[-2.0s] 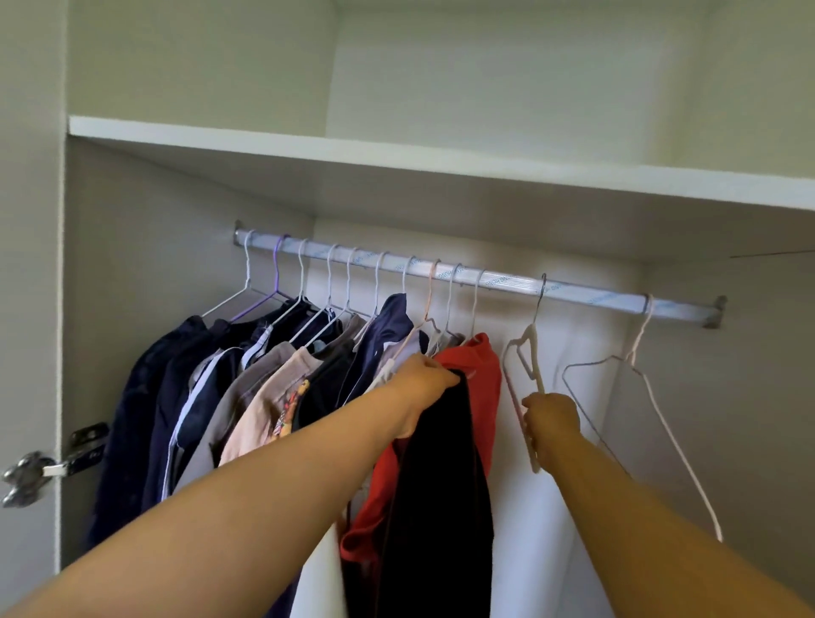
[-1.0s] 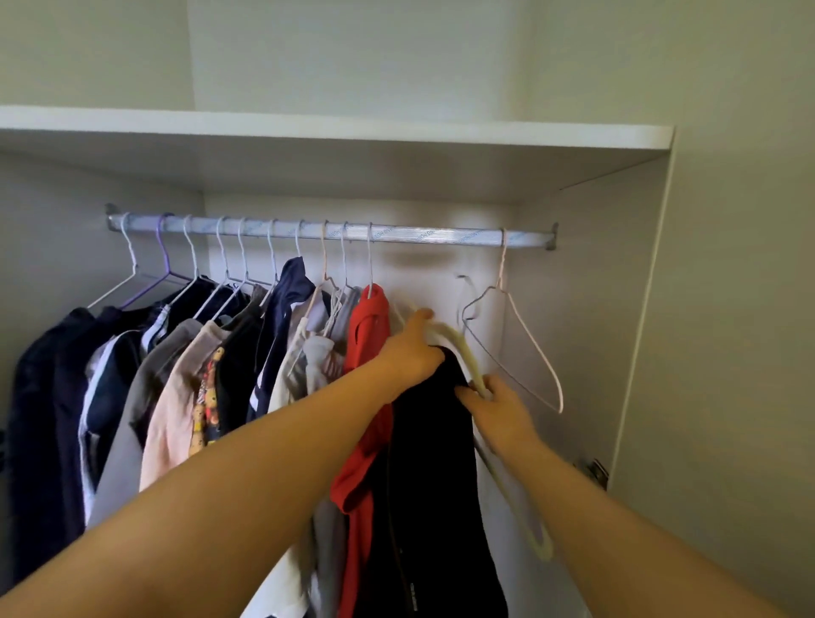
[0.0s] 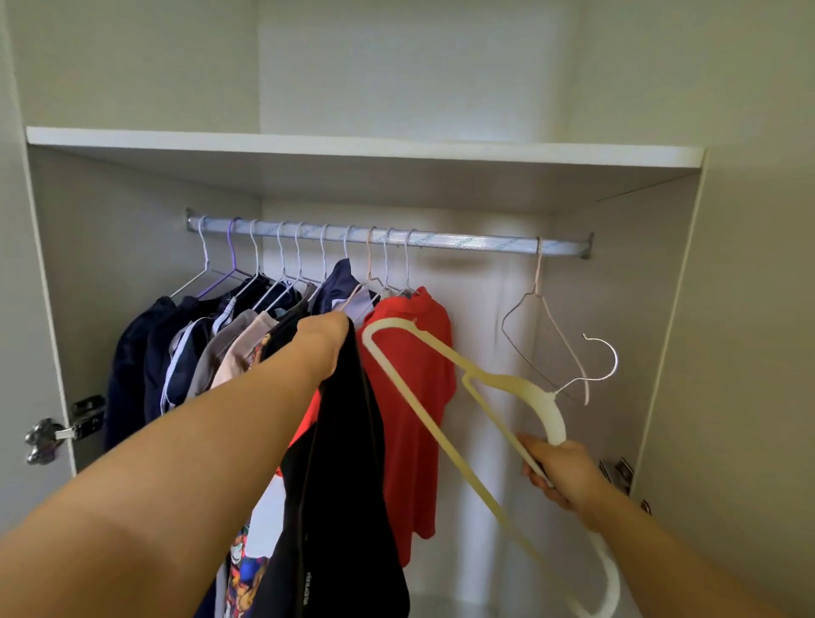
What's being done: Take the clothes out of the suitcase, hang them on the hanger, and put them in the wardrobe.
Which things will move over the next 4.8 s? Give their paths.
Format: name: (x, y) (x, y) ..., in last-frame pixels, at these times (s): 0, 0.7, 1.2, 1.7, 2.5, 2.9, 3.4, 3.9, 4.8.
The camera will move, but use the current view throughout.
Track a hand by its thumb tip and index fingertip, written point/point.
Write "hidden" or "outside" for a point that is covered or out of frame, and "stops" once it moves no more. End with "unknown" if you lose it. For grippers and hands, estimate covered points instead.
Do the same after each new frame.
black shorts with yellow print: (341, 497) (399, 526) (391, 520) (357, 487) (347, 475) (363, 453) (388, 463) (416, 491) (442, 541)
cream plastic hanger: (499, 427) (506, 464) (503, 429) (461, 333) (364, 299) (354, 303) (365, 313) (394, 358) (468, 410)
left hand: (346, 318)/(329, 329) (426, 381)/(406, 369) (449, 369)/(421, 362) (394, 310)/(360, 328) (309, 279)/(271, 298) (290, 295)/(273, 297) (312, 299)/(280, 308) (352, 334)/(321, 342) (397, 344)/(381, 361)
right hand: (518, 433)/(526, 470) (500, 495)/(500, 505) (512, 419)/(536, 451) (381, 406)/(395, 397) (470, 466)/(465, 459) (499, 378)/(501, 373) (531, 377)/(528, 375) (528, 357)/(520, 352) (537, 399)/(540, 441)

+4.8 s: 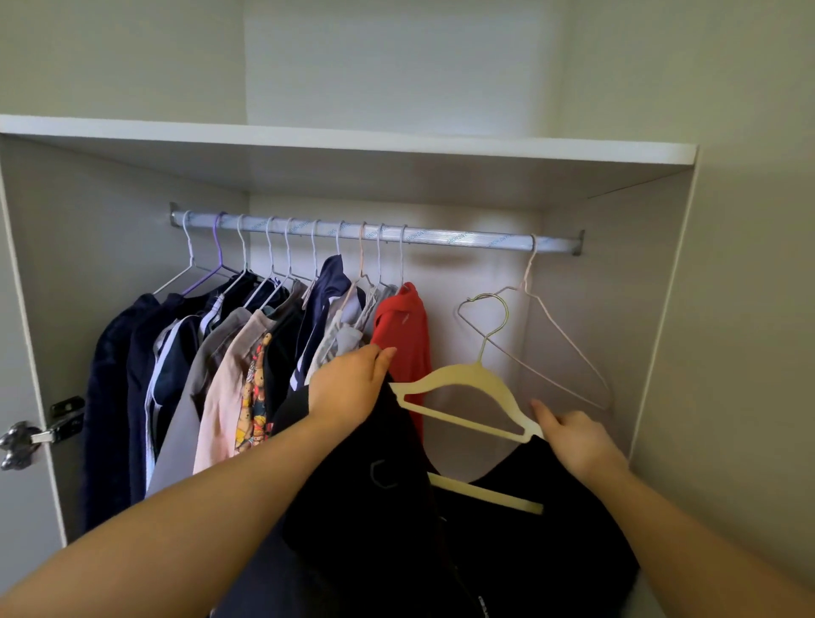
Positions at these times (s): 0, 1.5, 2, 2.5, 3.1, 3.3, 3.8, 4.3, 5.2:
black shorts with yellow print: (439, 542) (502, 509) (452, 382) (448, 396) (439, 411) (439, 411) hidden hidden hidden
cream plastic hanger: (466, 410) (485, 393) (443, 274) (427, 290) (439, 298) (439, 298) hidden hidden hidden
left hand: (393, 343)/(377, 361) (415, 360)/(421, 350) (412, 309)/(417, 303) (415, 310)/(413, 302) (339, 375)/(344, 367) (231, 481)/(247, 471) outside unknown
right hand: (534, 398)/(537, 440) (493, 414)/(494, 425) (444, 287)/(453, 296) (436, 314)/(442, 320) (370, 392)/(369, 388) (270, 498)/(265, 505) outside unknown

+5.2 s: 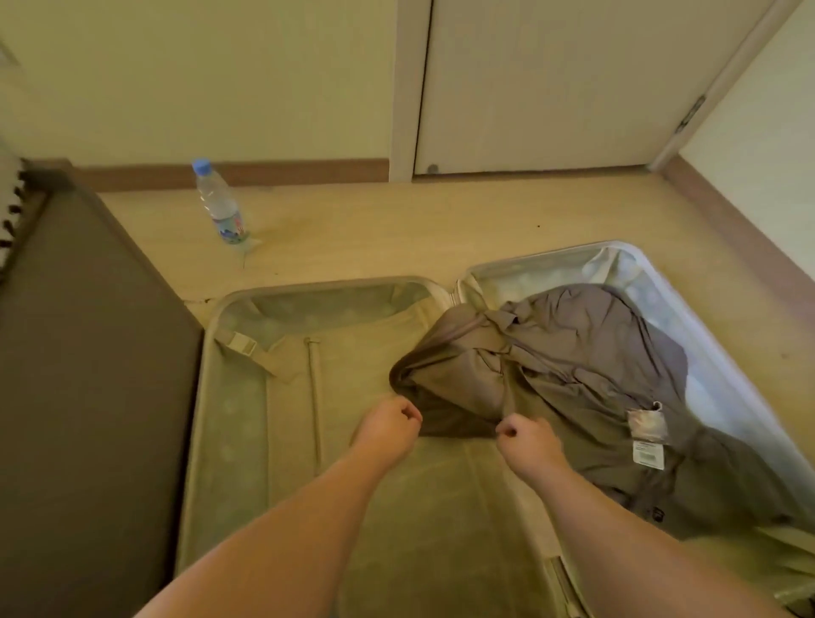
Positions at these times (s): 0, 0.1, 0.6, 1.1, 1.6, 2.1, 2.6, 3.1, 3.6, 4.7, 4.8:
taupe jacket: (579, 389) (579, 389) (552, 387) (466, 382) (422, 133) hidden hidden hidden hidden hidden hidden
left hand: (411, 418)/(424, 423) (401, 430)/(412, 435) (409, 446)/(407, 388) (382, 185)/(424, 188) unknown
right hand: (502, 430)/(491, 436) (486, 430)/(474, 419) (448, 418)/(440, 414) (424, 332)/(444, 282) unknown

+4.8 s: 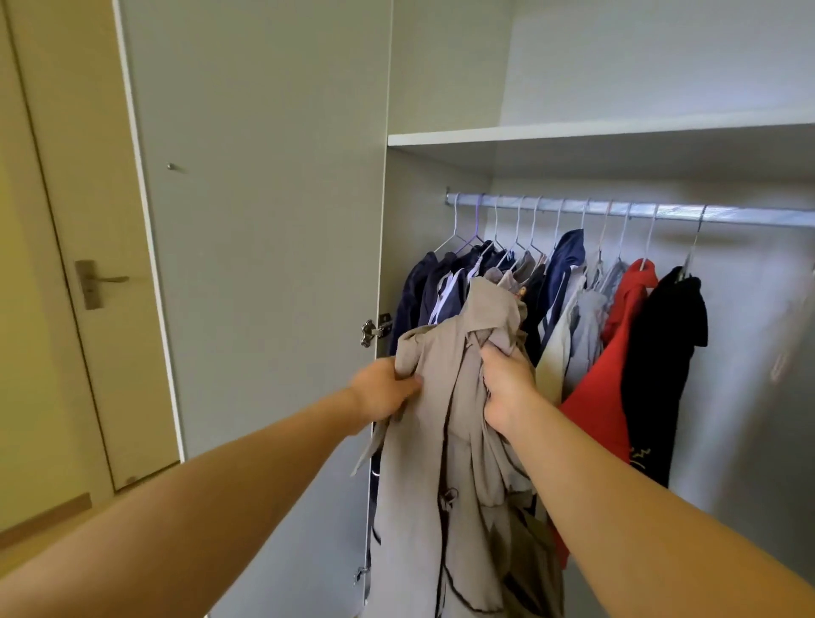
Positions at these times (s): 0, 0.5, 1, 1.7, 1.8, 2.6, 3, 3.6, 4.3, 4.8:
taupe jacket: (452, 459) (498, 458) (489, 467) (461, 470) (466, 484) (482, 467) (477, 477) (450, 464) (462, 467) (456, 473)
left hand: (419, 379)/(421, 367) (487, 411)/(488, 369) (507, 325)/(502, 332) (525, 332)/(534, 322) (514, 385)/(522, 344) (536, 335)/(527, 305) (498, 396)/(512, 364) (463, 352)/(465, 329) (439, 314)/(447, 306) (457, 332)/(459, 314)
right hand: (478, 335)/(477, 332) (515, 346)/(516, 335) (559, 386)/(545, 375) (510, 357)/(503, 342) (522, 345)/(515, 335) (522, 333)/(512, 333) (506, 346)/(499, 334) (516, 345)/(507, 328) (516, 359)/(508, 358) (476, 339)/(488, 312)

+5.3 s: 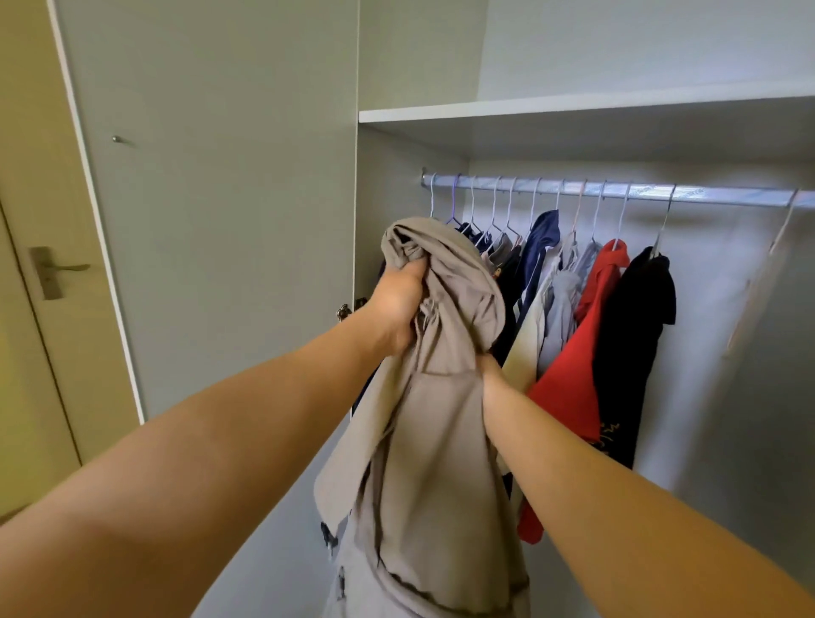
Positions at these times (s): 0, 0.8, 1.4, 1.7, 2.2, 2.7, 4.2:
taupe jacket: (433, 427) (441, 408) (475, 418) (483, 434) (444, 418) (428, 446) (412, 425)
left hand: (427, 257)/(442, 250) (428, 386)/(428, 368) (507, 363)/(499, 296) (432, 396)/(444, 389) (430, 260)/(445, 246) (437, 287)/(448, 287) (406, 273)/(427, 276)
right hand: (454, 356)/(437, 346) (467, 270)/(448, 272) (484, 330)/(471, 322) (532, 323)/(509, 316) (468, 371)/(486, 353) (467, 375)/(478, 367) (431, 316)/(422, 309)

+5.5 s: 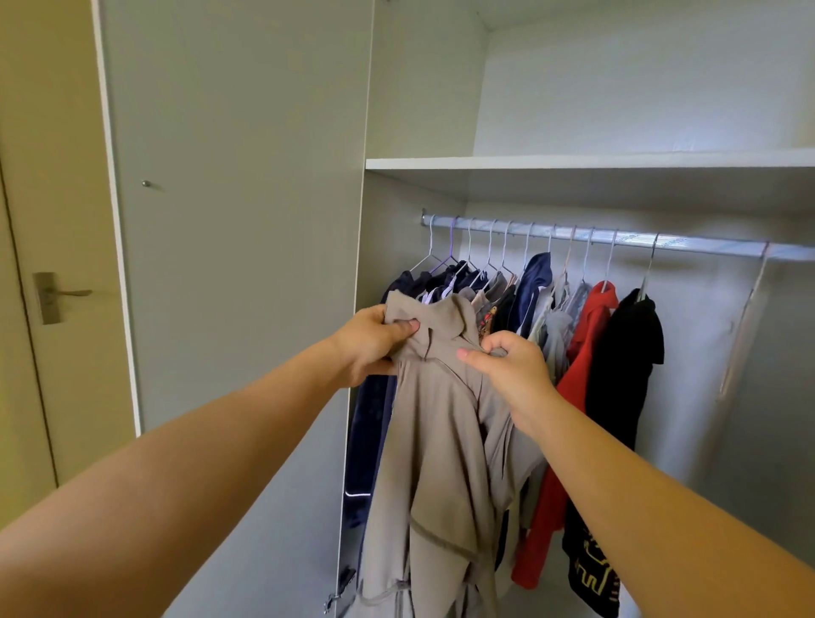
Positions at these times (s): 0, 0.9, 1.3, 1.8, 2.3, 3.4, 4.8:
taupe jacket: (439, 452) (431, 481) (466, 459) (517, 399) (622, 367) (606, 389) (456, 492)
pale pink wire hanger: (742, 334) (742, 334) (742, 334) (742, 334) (742, 334) (738, 360) (620, 446)
left hand: (423, 322)/(423, 321) (327, 328)/(337, 329) (488, 385)/(493, 360) (550, 294)/(553, 298) (662, 304)/(663, 305) (638, 298)/(638, 296) (511, 339)/(505, 360)
right hand: (459, 349)/(480, 353) (586, 339)/(578, 320) (510, 283)/(503, 268) (541, 328)/(541, 322) (663, 300)/(654, 293) (719, 364)/(707, 376) (697, 422)/(703, 461)

